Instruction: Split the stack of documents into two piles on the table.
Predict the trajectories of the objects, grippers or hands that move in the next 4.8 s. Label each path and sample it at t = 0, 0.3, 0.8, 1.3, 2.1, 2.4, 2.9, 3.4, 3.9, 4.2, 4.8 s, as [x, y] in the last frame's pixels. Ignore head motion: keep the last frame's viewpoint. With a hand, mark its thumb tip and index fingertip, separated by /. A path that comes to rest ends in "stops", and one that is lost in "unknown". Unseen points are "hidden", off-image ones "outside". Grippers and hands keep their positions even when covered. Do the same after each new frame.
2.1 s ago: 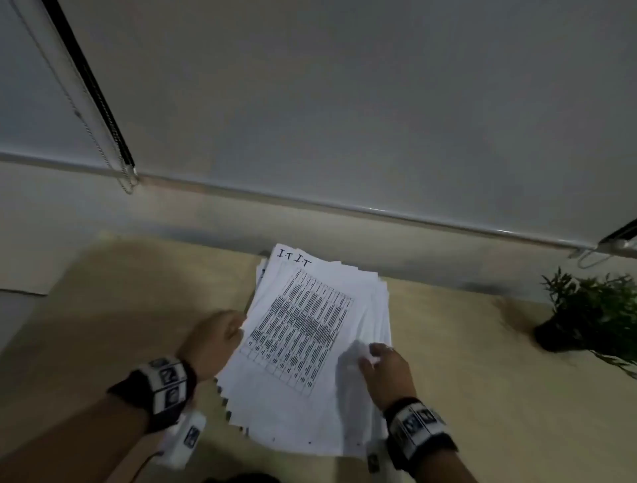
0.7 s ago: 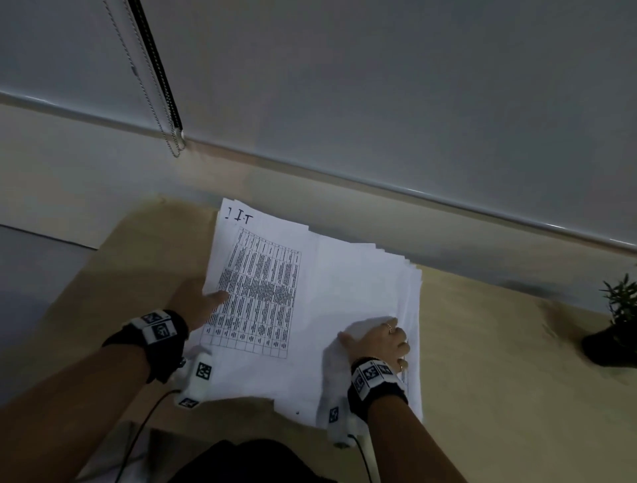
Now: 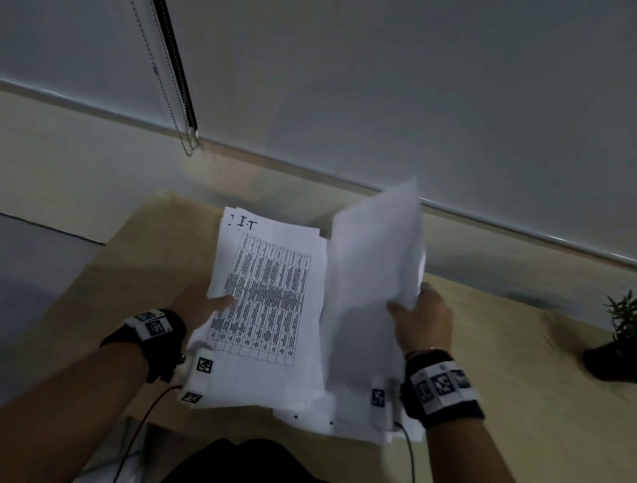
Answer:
stack of printed documents: [265, 307] [263, 313] [293, 321] [257, 287] [278, 315] [256, 319] [290, 298] [302, 222] [300, 251] [262, 268] [241, 274]
loose pile of printed sheets: [373, 304] [381, 270] [367, 319] [367, 319] [407, 248] [333, 296] [314, 378] stops
left hand: [237, 297]/[231, 297] [263, 300]/[249, 296] [265, 308]/[249, 286] [226, 286]/[219, 267] [253, 306]/[238, 288] [250, 290]/[249, 287] [253, 291]/[251, 271] [258, 251]/[257, 227] [259, 255]/[260, 259] [228, 263]/[230, 264] [207, 268]/[209, 273]
right hand: [392, 303]/[409, 299] [398, 283]/[410, 284] [334, 316]/[354, 305] [340, 334]/[398, 320] [437, 255]/[445, 258] [365, 300]/[383, 292] [325, 313]/[361, 295] [344, 259]/[355, 248] [346, 318]/[390, 307] [338, 343]/[403, 335] [323, 336]/[389, 322]

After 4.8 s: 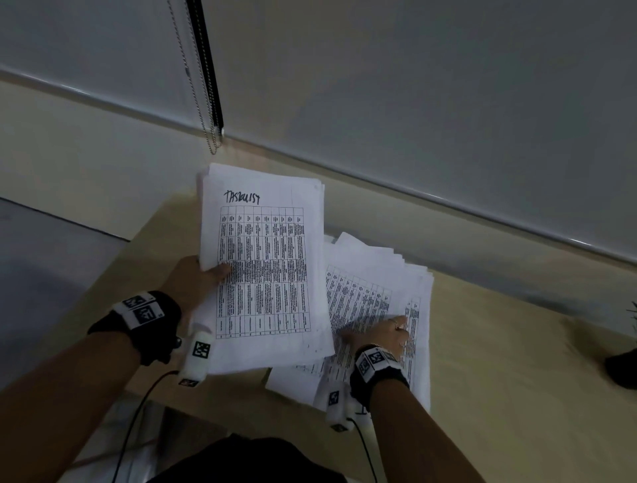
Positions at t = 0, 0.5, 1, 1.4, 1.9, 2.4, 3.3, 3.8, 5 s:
stack of printed documents: [264, 269] [284, 309] [301, 319] [293, 322] [288, 321] [277, 320] [284, 319] [282, 317] [260, 331]
loose pile of printed sheets: [373, 319] [411, 280] [391, 321] [391, 321] [380, 321] [385, 308] [374, 314] [368, 317] [361, 276]
left hand: [232, 263]/[233, 267] [263, 295]/[250, 294] [269, 267]/[267, 280] [264, 296]/[260, 288] [259, 295]/[257, 287] [248, 295]/[245, 283] [256, 302]/[244, 285] [256, 300]/[240, 279] [258, 297]/[256, 300]
right hand: [341, 332]/[406, 321] [433, 282]/[450, 284] [345, 305]/[359, 304] [381, 333]/[423, 337] [364, 327]/[408, 326] [405, 303]/[415, 306] [370, 329]/[385, 319] [375, 330]/[394, 326] [399, 277]/[406, 278]

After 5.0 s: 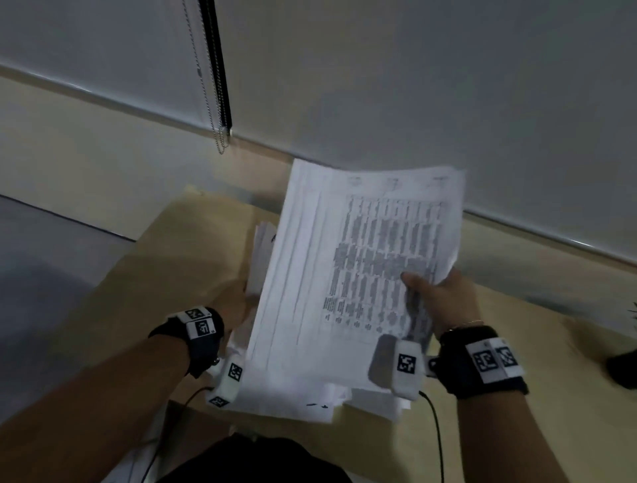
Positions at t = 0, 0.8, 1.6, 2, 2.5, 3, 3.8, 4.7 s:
stack of printed documents: [267, 329] [302, 284] [336, 264] [335, 263] [333, 260] [337, 264] [275, 270] [285, 307]
loose pile of printed sheets: [370, 274] [350, 367] [350, 367] [350, 367] [350, 367] [350, 367] [350, 367] [414, 259]
left hand: [265, 295]/[263, 298] [258, 283]/[255, 262] [312, 258]/[301, 224] [312, 256]/[308, 222] [308, 246]/[302, 222] [316, 252]/[309, 220] [248, 259]/[239, 266] [262, 291]/[246, 293]
right hand: [406, 275]/[413, 276] [348, 300]/[380, 287] [371, 259]/[388, 241] [404, 208]/[416, 202] [397, 227]/[417, 210] [374, 254]/[400, 228] [346, 329]/[408, 314] [429, 271]/[448, 261]

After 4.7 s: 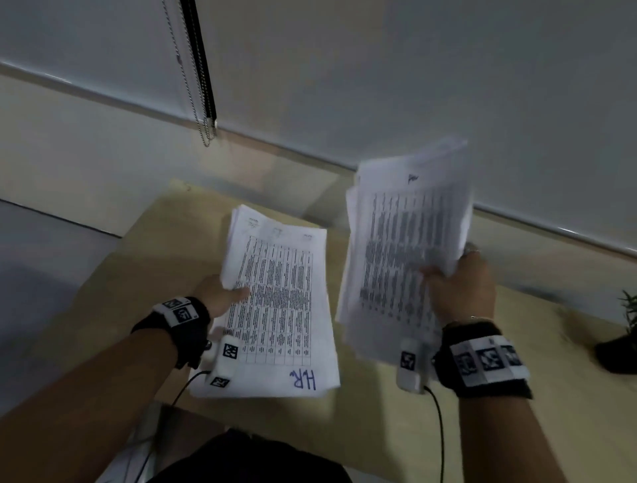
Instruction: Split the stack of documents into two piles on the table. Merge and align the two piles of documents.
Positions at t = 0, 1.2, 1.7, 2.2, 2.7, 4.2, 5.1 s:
stack of printed documents: [277, 304] [306, 319] [310, 301] [338, 245] [340, 251] stops
left hand: [253, 288]/[237, 290] [274, 286]/[254, 281] [279, 276]/[275, 265] [294, 231]/[287, 203] [297, 183]/[302, 174] [296, 177]/[296, 158] [310, 189]/[287, 150]
right hand: [422, 264]/[441, 254] [347, 311]/[350, 298] [335, 299]/[367, 280] [371, 255]/[386, 243] [406, 217]/[410, 212] [413, 225]/[417, 217] [414, 225]/[454, 209]

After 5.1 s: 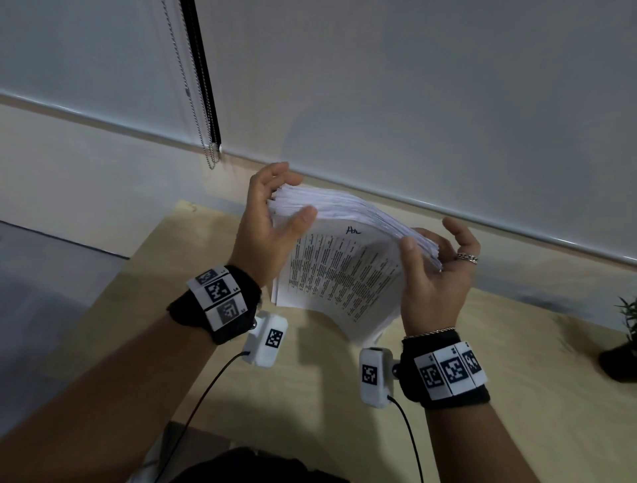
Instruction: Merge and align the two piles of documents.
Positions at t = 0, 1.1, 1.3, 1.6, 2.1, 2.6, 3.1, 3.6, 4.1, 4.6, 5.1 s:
stack of printed documents: [343, 264] [343, 264] [344, 268] [338, 269] [351, 254] [323, 221] [343, 256] [337, 227] [325, 257] [332, 268] [338, 266]
left hand: [310, 208]/[288, 173] [301, 203]/[300, 187] [316, 218]/[303, 194] [311, 231]/[302, 216] [330, 217]/[307, 147] [258, 197]/[254, 195] [279, 249]/[235, 212] [296, 215]/[280, 188] [256, 221]/[252, 218] [276, 213]/[273, 197] [284, 206]/[282, 186]
right hand: [408, 239]/[445, 223] [420, 226]/[438, 214] [390, 245]/[414, 226] [388, 257]/[402, 242] [380, 231]/[386, 220] [385, 248]/[470, 252] [385, 252]/[384, 253] [399, 242]/[410, 223] [386, 263]/[392, 258] [399, 235]/[400, 229] [412, 231]/[415, 230]

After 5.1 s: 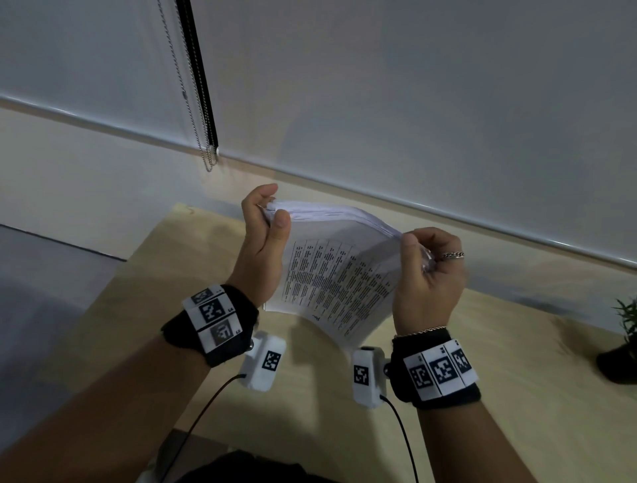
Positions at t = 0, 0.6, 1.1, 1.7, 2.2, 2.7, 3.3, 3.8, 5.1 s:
stack of printed documents: [336, 271] [338, 268] [344, 271] [340, 269] [334, 263] [339, 260] [346, 263] [347, 265] [348, 250]
left hand: [281, 211]/[280, 190] [300, 213]/[278, 179] [311, 241]/[295, 220] [280, 207]/[283, 199] [283, 233]/[265, 199] [310, 234]/[267, 187] [291, 220]/[270, 185] [299, 221]/[272, 183] [346, 224]/[340, 215]
right hand: [411, 236]/[414, 234] [421, 235]/[426, 229] [401, 250]/[424, 244] [399, 241]/[431, 225] [371, 258]/[407, 238] [375, 258]/[401, 234] [408, 234]/[414, 234] [435, 246]/[429, 236] [364, 229]/[373, 226]

